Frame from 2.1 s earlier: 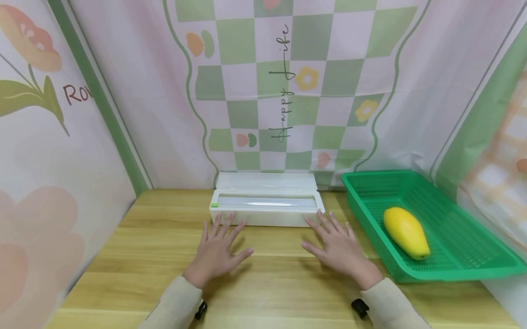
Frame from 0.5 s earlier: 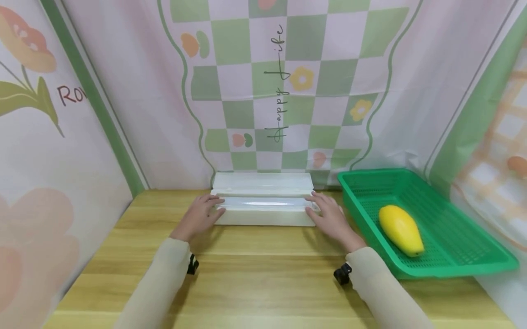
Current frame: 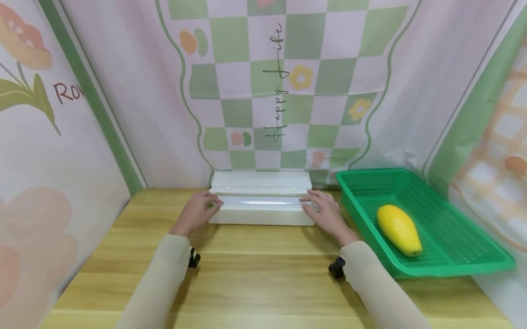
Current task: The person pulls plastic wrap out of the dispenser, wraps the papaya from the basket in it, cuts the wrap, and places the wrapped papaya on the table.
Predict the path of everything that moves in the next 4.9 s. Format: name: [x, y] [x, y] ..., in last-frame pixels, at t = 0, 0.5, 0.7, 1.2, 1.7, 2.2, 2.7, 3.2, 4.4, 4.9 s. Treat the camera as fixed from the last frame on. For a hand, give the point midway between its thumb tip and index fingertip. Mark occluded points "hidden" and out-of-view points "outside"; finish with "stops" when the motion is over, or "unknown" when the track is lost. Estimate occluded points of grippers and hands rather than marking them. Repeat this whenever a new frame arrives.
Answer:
clear plastic wrap: [262, 203] [262, 203] [261, 202] [262, 202] [262, 200] [262, 197] [263, 194] [263, 190] [264, 182] [264, 178]
left hand: [234, 205] [233, 203] [233, 202] [235, 203] [234, 198] [233, 191] [232, 186] [230, 177] [225, 161] [223, 153]
right hand: [313, 203] [313, 204] [313, 203] [312, 205] [312, 199] [316, 190] [318, 185] [323, 177] [333, 161] [336, 153]

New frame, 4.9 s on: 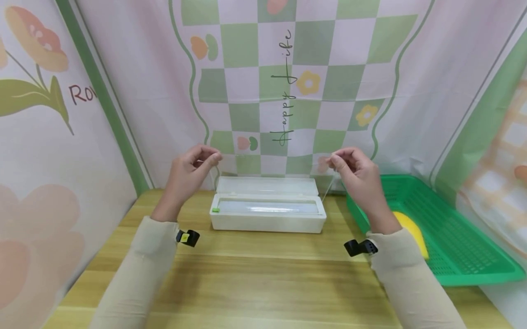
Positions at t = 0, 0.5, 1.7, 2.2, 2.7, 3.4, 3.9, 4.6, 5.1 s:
clear plastic wrap: [272, 181] [272, 176] [274, 168] [275, 174] [278, 189] [279, 218] [278, 235] [274, 255] [272, 269]
left hand: [231, 156] [229, 149] [224, 132] [223, 146] [226, 167] [229, 203] [231, 230] [236, 299] [233, 319]
right hand: [344, 158] [347, 151] [357, 132] [364, 148] [366, 170] [362, 206] [357, 233] [346, 290] [338, 316]

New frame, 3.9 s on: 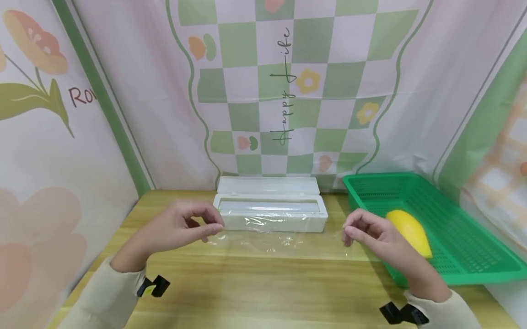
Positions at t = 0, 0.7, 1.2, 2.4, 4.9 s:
clear plastic wrap: [278, 235] [275, 255] [273, 269] [269, 275] [270, 277]
left hand: [231, 231] [237, 300] [234, 320] [236, 287] [235, 285]
right hand: [358, 233] [348, 290] [340, 317] [331, 307] unknown

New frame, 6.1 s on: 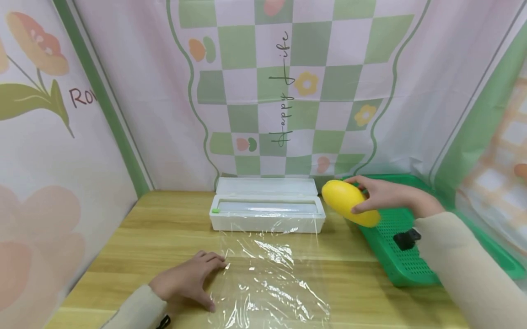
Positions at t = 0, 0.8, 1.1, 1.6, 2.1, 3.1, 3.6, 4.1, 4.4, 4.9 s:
yellow papaya: [350, 203] [289, 239] [276, 254] [268, 266] stops
left hand: [233, 285] [233, 284] [233, 285] [233, 285] [233, 285] [232, 282] [225, 301] [225, 310] [222, 324] [221, 315]
right hand: [357, 197] [297, 234] [285, 250] [276, 260] [277, 258] [290, 255] [317, 302] outside stops

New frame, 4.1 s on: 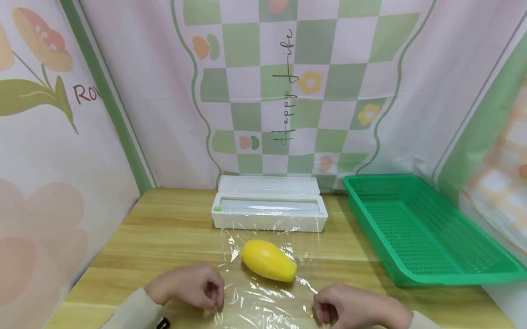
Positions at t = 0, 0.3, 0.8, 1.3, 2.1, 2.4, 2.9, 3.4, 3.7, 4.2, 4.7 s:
clear plastic wrap: [269, 278] [269, 276] [269, 273] [271, 264] [273, 257] [273, 257] [273, 256] [271, 254] stops
left hand: [227, 308] [223, 321] [223, 312] [225, 285] [241, 251] [249, 245] [258, 246] [261, 248] [266, 243] [265, 245] [264, 252]
right hand: [334, 328] outside [336, 328] [339, 309] [335, 269] [331, 263] [328, 258] [303, 259] [296, 263] [293, 264] [297, 269]

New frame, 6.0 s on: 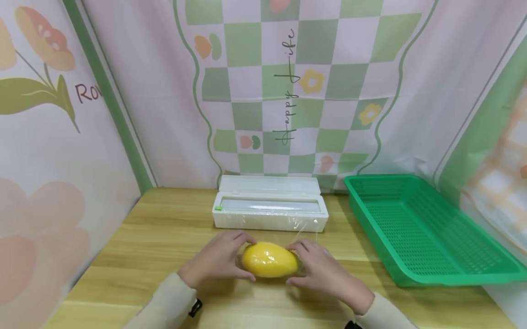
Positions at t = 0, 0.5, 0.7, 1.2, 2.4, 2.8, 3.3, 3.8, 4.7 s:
yellow papaya: [270, 260] [270, 256] [270, 255] [270, 252] [272, 239] [272, 237] stops
clear plastic wrap: [271, 252] [271, 250] [270, 249] [270, 246] [272, 237] stops
left hand: [266, 261] [266, 255] [267, 253] [270, 254] [269, 238] [268, 234] [267, 230] [260, 229] [268, 233]
right hand: [298, 265] [297, 260] [296, 258] [295, 254] [298, 236] [297, 232] [298, 229] stops

